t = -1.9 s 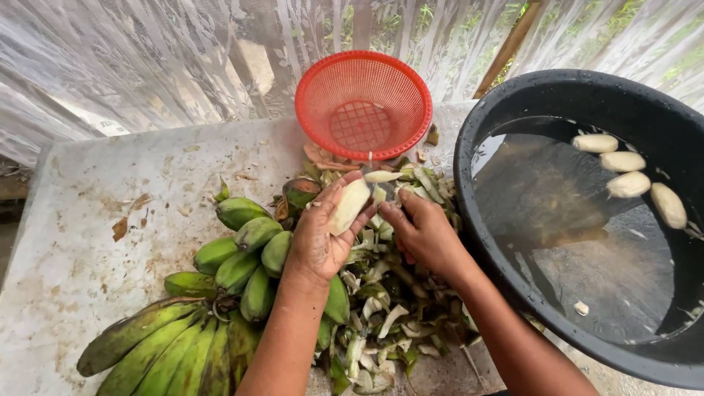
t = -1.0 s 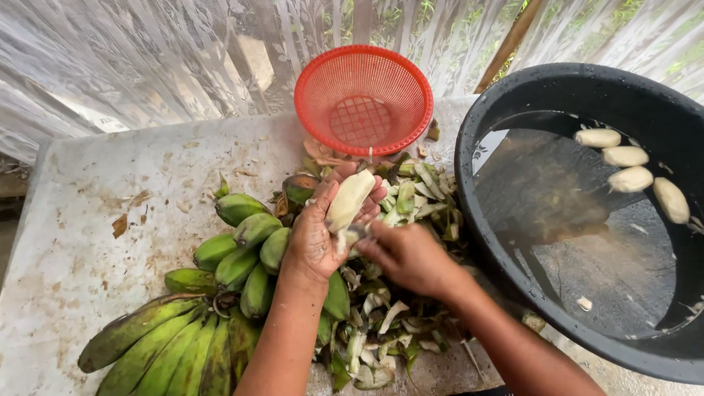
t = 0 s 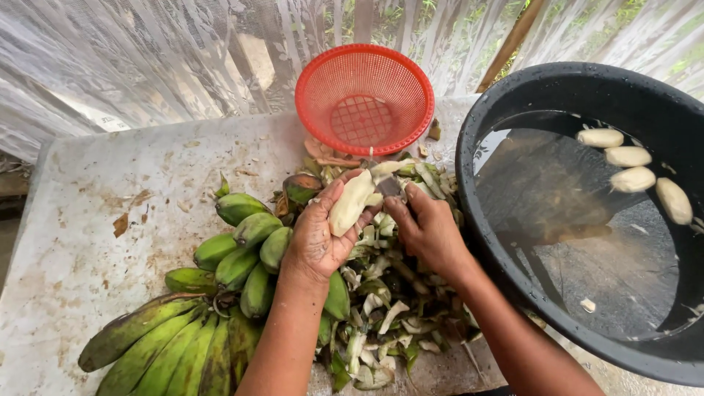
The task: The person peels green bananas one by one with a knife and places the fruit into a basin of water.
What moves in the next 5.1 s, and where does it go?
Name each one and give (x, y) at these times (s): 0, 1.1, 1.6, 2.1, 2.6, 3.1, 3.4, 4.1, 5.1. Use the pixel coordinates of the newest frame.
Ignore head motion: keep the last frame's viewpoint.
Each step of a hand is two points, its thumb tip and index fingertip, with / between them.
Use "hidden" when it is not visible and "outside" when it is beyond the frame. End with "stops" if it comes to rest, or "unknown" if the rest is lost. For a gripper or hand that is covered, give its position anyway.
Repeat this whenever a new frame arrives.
kitchen knife: (388, 186) (373, 202) (376, 202) (379, 204) (376, 205) (382, 190) (355, 232) (366, 220) (355, 239)
peeled banana: (351, 202) (347, 204) (348, 202) (349, 203) (349, 200) (350, 199) (346, 196) (344, 200) (339, 191)
left hand: (336, 183)/(358, 173) (336, 180)/(359, 170) (334, 185)/(352, 173) (341, 182)/(360, 168) (340, 184)/(356, 166) (332, 179)/(356, 168) (335, 179)/(354, 164) (328, 182)/(349, 171) (319, 178)/(329, 163)
right hand: (385, 206)/(389, 210) (369, 218)/(374, 216) (373, 217)/(384, 217) (374, 219)/(375, 213) (370, 219)/(375, 200) (381, 208)/(384, 210) (361, 241)/(364, 228) (368, 233)/(370, 214) (369, 248)/(373, 239)

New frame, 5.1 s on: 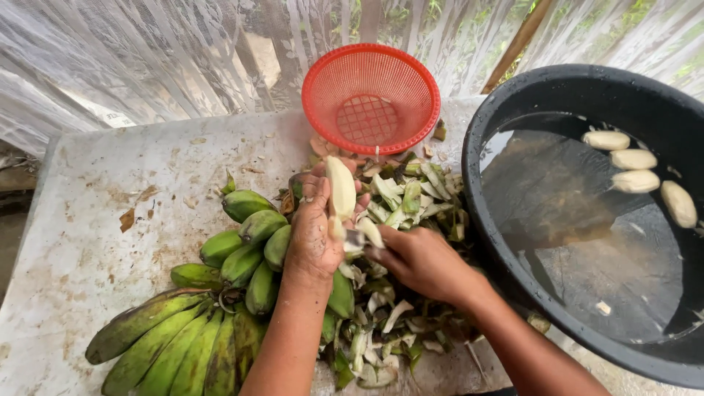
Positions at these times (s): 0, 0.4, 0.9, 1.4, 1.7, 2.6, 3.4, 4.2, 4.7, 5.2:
kitchen knife: (356, 239) (411, 198) (412, 217) (394, 214) (397, 225) (445, 251) (422, 213) (430, 235) (501, 238) (426, 308)
peeled banana: (341, 190) (376, 193) (372, 188) (377, 197) (378, 206) (392, 201) (380, 200) (383, 197) (580, 161) (613, 190)
left hand: (322, 178)/(331, 163) (350, 187)/(373, 169) (383, 208)/(368, 171) (387, 216)/(379, 186) (388, 225)/(380, 198) (388, 216)/(383, 191) (346, 179)/(376, 189) (350, 180)/(374, 190) (342, 180)/(341, 178) (456, 210)/(455, 165)
right hand: (370, 248)/(375, 239) (411, 230)/(408, 196) (415, 237)/(414, 202) (392, 233)/(392, 188) (399, 243)/(397, 196) (455, 220)/(407, 218) (407, 217)/(408, 174) (429, 199)/(404, 178) (552, 171)/(489, 157) (413, 226)/(389, 218)

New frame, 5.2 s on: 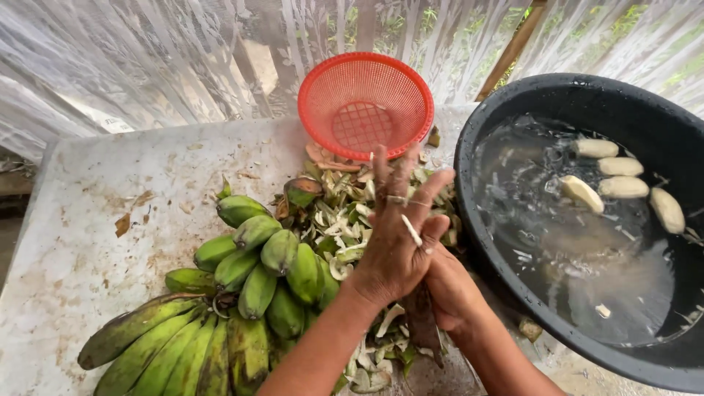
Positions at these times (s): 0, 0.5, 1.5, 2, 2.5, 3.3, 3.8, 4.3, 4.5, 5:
kitchen knife: (422, 314) (359, 258) (419, 201) (394, 252) (387, 184) (401, 228) (379, 244) (410, 251) (363, 294) (356, 317)
bunch of green bananas: (267, 264) (267, 264) (299, 253) (294, 258) (277, 259) (236, 221) (311, 196) (328, 185) stops
single green banana: hidden hidden (376, 196) (368, 206) (367, 221) (360, 260) (355, 284) (379, 269) (388, 258) (394, 250)
left hand: (452, 217)/(452, 172) (311, 271)/(311, 217) (276, 222)/(278, 206) (251, 217)/(259, 206) (247, 205)/(263, 203) (206, 270)/(100, 210) (355, 230)/(288, 144) (364, 180)/(307, 138) (360, 179)/(304, 144) (355, 181)/(301, 141)
right hand: (410, 231)/(387, 223) (337, 304)/(340, 239) (404, 187)/(385, 175) (405, 193)/(385, 201) (342, 267)/(337, 213) (318, 267)/(346, 223) (327, 304)/(346, 244) (347, 274)/(370, 231) (369, 264)/(367, 225) (394, 245)/(357, 227)

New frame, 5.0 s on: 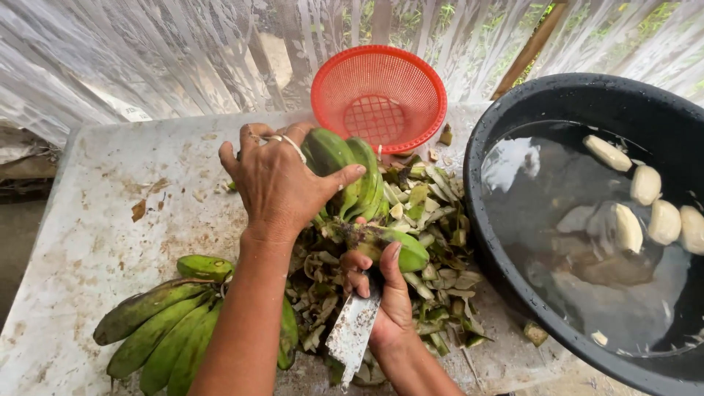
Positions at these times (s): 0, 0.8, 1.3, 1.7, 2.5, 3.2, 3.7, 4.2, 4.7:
kitchen knife: (357, 314) (352, 308) (335, 245) (339, 276) (411, 267) (387, 227) (375, 229) (420, 237) (425, 250)
bunch of green bananas: (333, 181) (290, 240) (269, 226) (274, 241) (264, 223) stops
single green banana: (398, 249) (325, 332) (330, 257) (326, 275) (381, 238) (357, 203) (359, 209) (373, 222) (327, 187)
left hand: (362, 178)/(310, 137) (263, 297)/(298, 205) (296, 261)/(264, 181) (287, 267)/(305, 184) (330, 269)/(307, 179) (379, 215)/(353, 182) (349, 208)/(355, 197) (390, 237)/(380, 207) (313, 170)/(326, 161)
right hand: (398, 243)/(362, 225) (323, 332)/(318, 289) (328, 286)/(312, 224) (323, 295)/(321, 242) (379, 278)/(394, 231) (391, 247)/(396, 200) (379, 250)/(391, 210) (431, 215)/(417, 226) (444, 219)/(400, 212)

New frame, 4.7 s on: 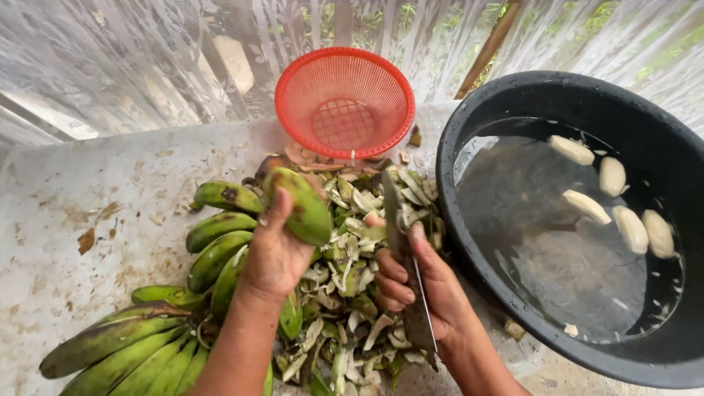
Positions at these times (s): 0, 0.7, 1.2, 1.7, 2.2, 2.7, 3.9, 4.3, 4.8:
kitchen knife: (407, 264) (354, 258) (399, 271) (417, 253) (359, 259) (356, 261) (361, 242) (384, 270) (399, 259)
single green banana: (300, 207) (351, 224) (359, 230) (337, 217) (336, 219) (337, 222) (339, 221) (343, 224) (322, 216)
left hand: (283, 192)/(297, 179) (325, 215)/(349, 217) (344, 226)/(358, 216) (309, 204)/(340, 191) (310, 209)/(329, 189) (313, 209)/(338, 203) (320, 213)/(332, 200) (331, 218)/(335, 198) (292, 200)/(319, 196)
right hand: (423, 231)/(378, 226) (354, 279)/(373, 210) (398, 229)/(393, 215) (414, 233)/(396, 195) (358, 282)/(362, 216) (356, 284)/(356, 227) (364, 253)/(356, 217) (379, 240)/(365, 221) (395, 231)/(378, 204)

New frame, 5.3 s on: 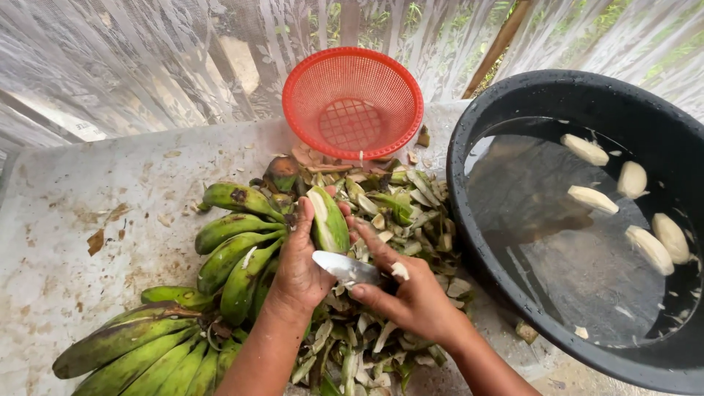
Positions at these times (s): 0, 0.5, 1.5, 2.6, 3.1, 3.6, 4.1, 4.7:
kitchen knife: (352, 270) (354, 267) (359, 236) (378, 236) (412, 238) (360, 194) (358, 193) (409, 234)
single green banana: (328, 221) (334, 223) (341, 219) (362, 220) (336, 201) (344, 175) (339, 179) (323, 184)
left hand: (300, 200)/(332, 189) (313, 205)/(341, 196) (320, 215)/(323, 194) (379, 242)/(362, 195) (336, 207)/(326, 175) (334, 176)/(338, 144) (331, 183)/(333, 160) (304, 177)/(315, 155)
right hand: (356, 291)/(362, 219) (357, 286)/(349, 236) (369, 254)/(362, 219) (384, 252)/(371, 202) (411, 201)/(395, 177) (363, 214)/(359, 167) (364, 213)/(355, 174) (416, 192)/(392, 178)

